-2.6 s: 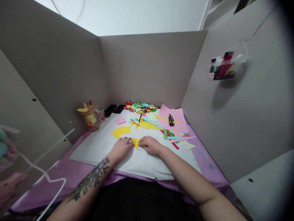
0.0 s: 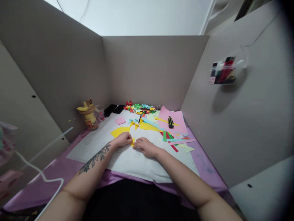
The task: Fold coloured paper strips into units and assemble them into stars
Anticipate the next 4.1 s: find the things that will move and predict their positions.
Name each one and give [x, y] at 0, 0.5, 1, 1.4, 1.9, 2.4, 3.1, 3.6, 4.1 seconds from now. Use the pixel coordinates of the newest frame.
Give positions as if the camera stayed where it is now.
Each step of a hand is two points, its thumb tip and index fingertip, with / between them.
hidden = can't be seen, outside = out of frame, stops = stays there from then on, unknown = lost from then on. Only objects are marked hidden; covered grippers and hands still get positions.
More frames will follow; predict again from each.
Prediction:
small folded yellow paper piece: [133, 142] [133, 142] [131, 141] [131, 141] [131, 141] [132, 141] [135, 136] [137, 138] [137, 138]
left hand: [131, 141]/[131, 143] [131, 141]/[130, 141] [128, 138]/[128, 137] [128, 138]/[128, 137] [128, 137]/[129, 136] [129, 140]/[129, 140] [138, 139]/[136, 134] [135, 136]/[133, 134] [137, 137]/[137, 138]
right hand: [140, 149]/[133, 149] [140, 149]/[133, 150] [137, 149]/[131, 148] [134, 148]/[129, 147] [136, 150]/[133, 152] [137, 147]/[133, 145] [141, 139]/[141, 141] stops

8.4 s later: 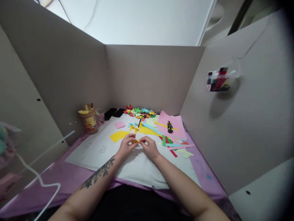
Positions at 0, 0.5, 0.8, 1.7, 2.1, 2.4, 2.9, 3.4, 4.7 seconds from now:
left hand: [138, 143]/[138, 142] [137, 142]/[137, 143] [137, 143]/[137, 144] [137, 143]/[137, 141] [136, 142]/[136, 141] [137, 143]/[137, 141] [137, 143]/[137, 141] [137, 143]/[137, 137] [136, 140]/[134, 136]

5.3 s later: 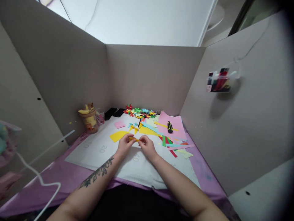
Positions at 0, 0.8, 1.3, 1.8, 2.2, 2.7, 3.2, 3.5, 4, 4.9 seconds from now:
small folded yellow paper piece: [135, 139] [135, 140] [134, 139] [133, 140] [133, 139] [135, 137] [137, 137] [136, 133] stops
left hand: [135, 140]/[134, 136] [136, 140]/[134, 137] [135, 140]/[135, 137] [134, 139]/[133, 136] [134, 139]/[131, 135] [136, 140]/[134, 133] [136, 140]/[135, 142] [133, 137]/[132, 137] stops
right hand: [139, 142]/[140, 142] [140, 140]/[140, 142] [139, 141]/[140, 143] [139, 141]/[139, 144] [140, 142]/[140, 144] [139, 141]/[141, 137] [136, 141]/[137, 139] [132, 137]/[133, 136] [134, 138]/[135, 137] [135, 139]/[136, 139]

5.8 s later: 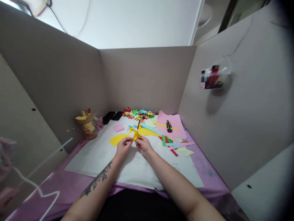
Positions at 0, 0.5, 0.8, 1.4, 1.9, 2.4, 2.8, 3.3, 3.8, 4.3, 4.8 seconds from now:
small folded yellow paper piece: [136, 136] [136, 136] [136, 136] [138, 137] [138, 136] [138, 140] [135, 135] [138, 135] [138, 136] [133, 138] [136, 146]

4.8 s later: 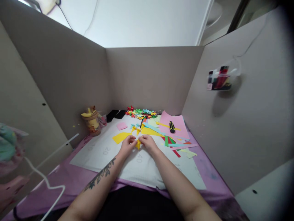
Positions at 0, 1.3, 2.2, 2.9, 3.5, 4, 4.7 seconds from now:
small folded yellow paper piece: [138, 144] [136, 142] [138, 138] [138, 136] stops
right hand: [138, 138]/[140, 141] [140, 141]/[137, 140] [141, 140]/[138, 138] [140, 139]/[139, 138] [139, 138]/[140, 137] [138, 139]/[139, 138] [139, 137]/[143, 135]

